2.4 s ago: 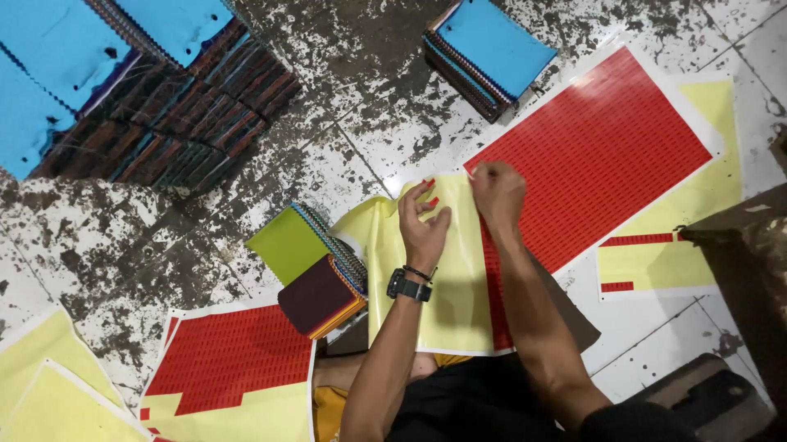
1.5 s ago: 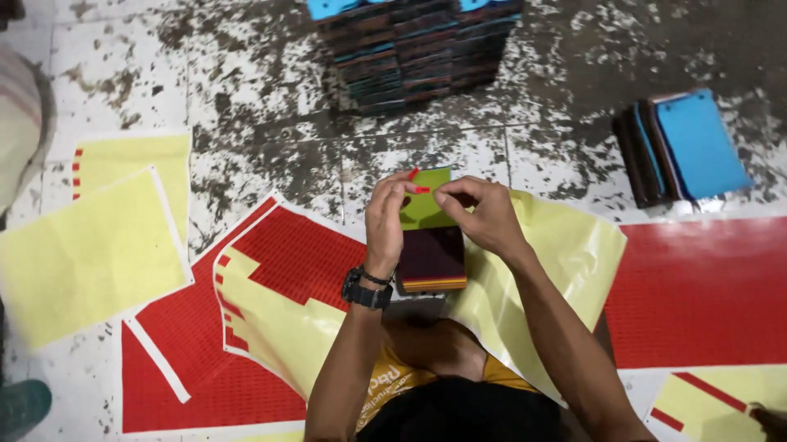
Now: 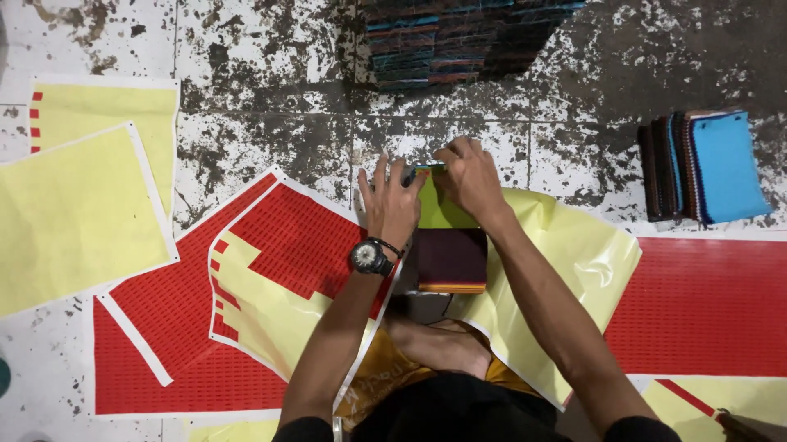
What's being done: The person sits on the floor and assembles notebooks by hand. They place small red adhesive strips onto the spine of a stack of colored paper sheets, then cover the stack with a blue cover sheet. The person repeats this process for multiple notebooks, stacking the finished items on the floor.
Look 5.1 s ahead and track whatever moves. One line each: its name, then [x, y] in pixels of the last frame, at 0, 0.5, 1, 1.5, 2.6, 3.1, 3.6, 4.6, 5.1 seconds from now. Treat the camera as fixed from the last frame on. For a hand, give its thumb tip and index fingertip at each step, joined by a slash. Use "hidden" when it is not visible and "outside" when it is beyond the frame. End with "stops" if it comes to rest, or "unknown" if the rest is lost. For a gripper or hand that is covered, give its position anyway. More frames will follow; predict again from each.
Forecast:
left hand: [410, 191]/[422, 177] [403, 191]/[412, 159] [402, 194]/[408, 158] [410, 185]/[425, 176] [408, 193]/[421, 158] [402, 193]/[417, 178] [410, 190]/[424, 180] [406, 163]/[415, 150] [418, 150]/[441, 145]
right hand: [443, 181]/[438, 158] [439, 213]/[436, 201] [433, 181]/[432, 180] [434, 185]/[435, 182] [433, 188]/[430, 185] [435, 179]/[436, 178] [437, 185]/[438, 180] [434, 193]/[429, 184] [430, 202]/[423, 196]

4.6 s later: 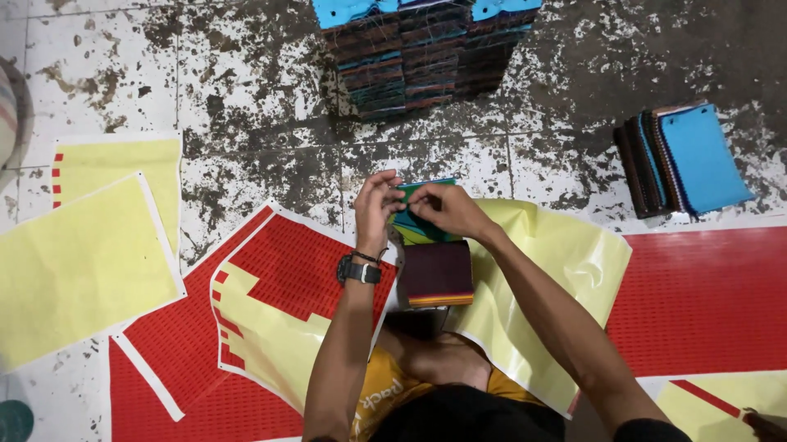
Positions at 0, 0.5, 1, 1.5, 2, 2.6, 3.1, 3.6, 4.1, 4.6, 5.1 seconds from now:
small red sticker: hidden hidden hidden hidden hidden [404, 212] [407, 193] [406, 194] [405, 194] hidden hidden
left hand: [385, 185]/[393, 172] [392, 172]/[416, 165] [399, 176]/[413, 172] [397, 179]/[409, 175] [396, 182]/[408, 177] [367, 196]/[383, 190] [392, 205]/[396, 195] [400, 208]/[411, 192] [387, 208]/[395, 191] [408, 198]/[408, 196] [394, 203]/[403, 197]
right hand: [413, 210]/[407, 202] [407, 218]/[401, 214] [408, 224]/[409, 223] [410, 223]/[410, 228] [411, 225]/[410, 228] [413, 218]/[412, 218] [416, 196]/[419, 196] [432, 194]/[426, 175] [427, 191]/[427, 188] [432, 193]/[430, 193] [417, 241]/[417, 196]

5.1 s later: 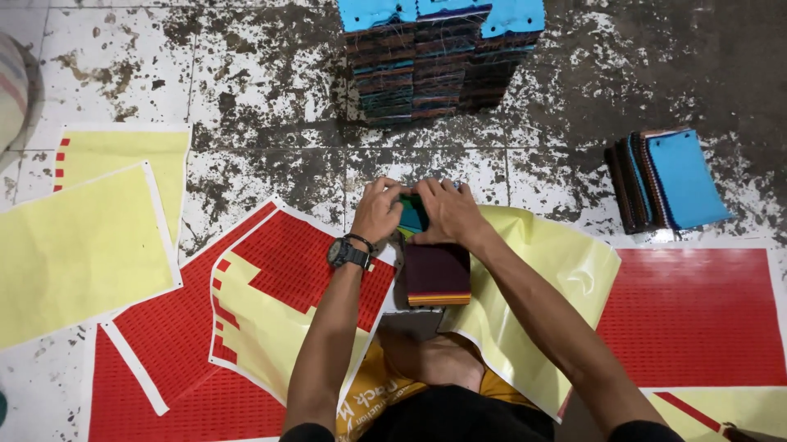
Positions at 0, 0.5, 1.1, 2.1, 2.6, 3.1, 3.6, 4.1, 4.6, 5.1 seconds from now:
half-peeled red and yellow sticker sheet: [295, 301] [295, 301] [295, 301] [295, 301] [289, 318] [277, 325] stops
left hand: [397, 205]/[406, 199] [401, 201]/[407, 193] [416, 220]/[421, 211] [328, 264]/[334, 250] [319, 343]/[283, 328] [308, 353]/[277, 336] [315, 347]/[293, 327] [307, 341]/[298, 328] [300, 337]/[298, 336] [304, 334]/[277, 327]
right hand: [417, 243]/[419, 199] [432, 208]/[428, 191] [438, 238]/[434, 239] [416, 255]/[406, 246] [303, 321]/[313, 299] [292, 350]/[307, 294] [305, 332]/[318, 305] [304, 331]/[307, 327] [298, 327]/[311, 307] [312, 331]/[312, 319]

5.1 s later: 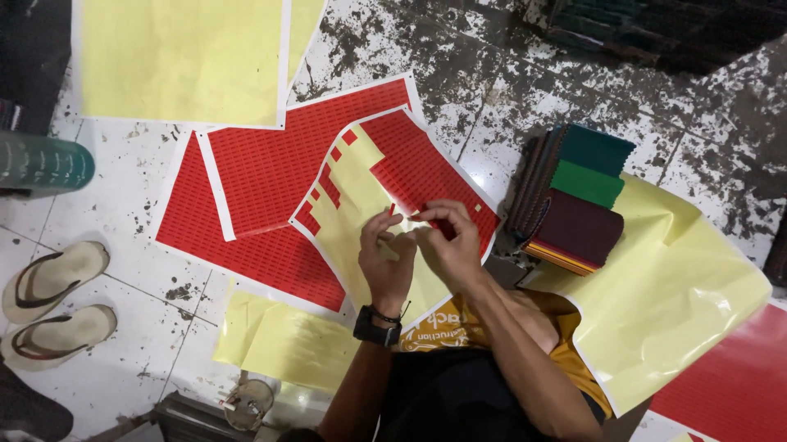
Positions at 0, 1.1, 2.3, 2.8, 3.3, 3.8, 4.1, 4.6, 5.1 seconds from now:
left hand: [412, 230]/[390, 212] [400, 220]/[367, 197] [379, 212]/[344, 196] [340, 217]/[339, 198] [341, 216]/[341, 198] [346, 218]/[343, 197] [347, 220]/[344, 198] [346, 225]/[341, 199] [320, 215]/[333, 188]
right hand: [416, 231]/[421, 219] [418, 215]/[417, 197] [396, 206]/[406, 198] [394, 196]/[409, 187] [393, 197]/[406, 189] [385, 203]/[399, 192] [387, 200]/[396, 200] [387, 204]/[396, 203] [386, 229]/[386, 224]

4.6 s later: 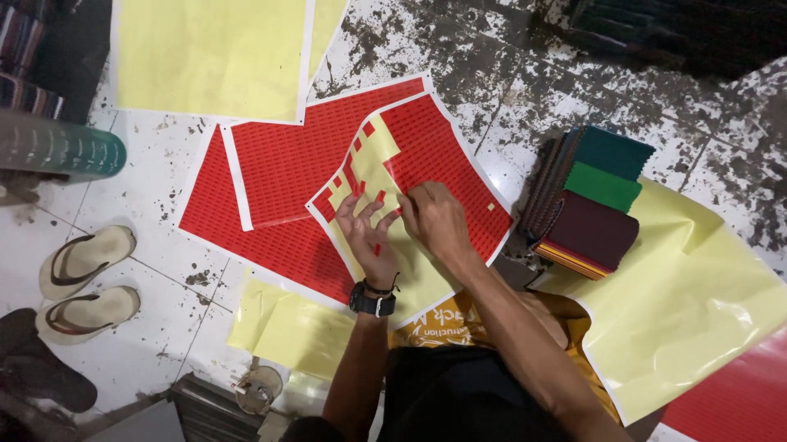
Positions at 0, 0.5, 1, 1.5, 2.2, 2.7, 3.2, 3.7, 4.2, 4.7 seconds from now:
small red sticker: hidden hidden [521, 182] [645, 202] [590, 143] [590, 143] [590, 143] hidden hidden hidden
left hand: [358, 221]/[354, 195] [333, 210]/[347, 184] [501, 162]/[520, 171] [634, 173]/[636, 201] [562, 154]/[572, 150] [564, 154]/[590, 144] [554, 153]/[580, 133] [568, 151]/[596, 126] [571, 156]/[595, 130] [575, 156]/[600, 128]
right hand: [400, 203]/[409, 202] [397, 227]/[397, 221] [566, 199]/[569, 189] [648, 215]/[647, 208] [591, 149]/[589, 144] [589, 152]/[583, 151] [609, 149]/[606, 157] [603, 199]/[604, 197] [592, 163]/[591, 156] [587, 162]/[586, 157]

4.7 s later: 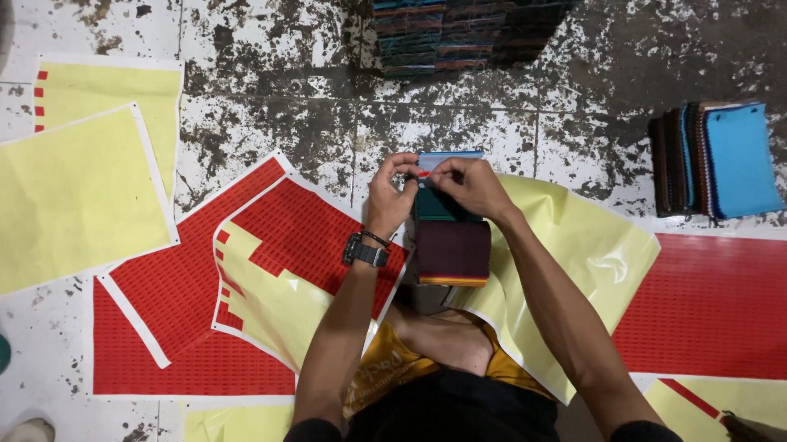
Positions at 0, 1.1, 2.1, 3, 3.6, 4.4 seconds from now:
left hand: [411, 186]/[416, 157] [408, 177]/[425, 165] [397, 183]/[412, 166] [395, 178]/[409, 156] [406, 166]/[414, 140] [409, 176]/[426, 167]
right hand: [432, 181]/[430, 176] [447, 164]/[446, 164] [435, 164]/[433, 166] [446, 159]/[450, 161] [434, 178]/[433, 175] [433, 166]/[433, 166]

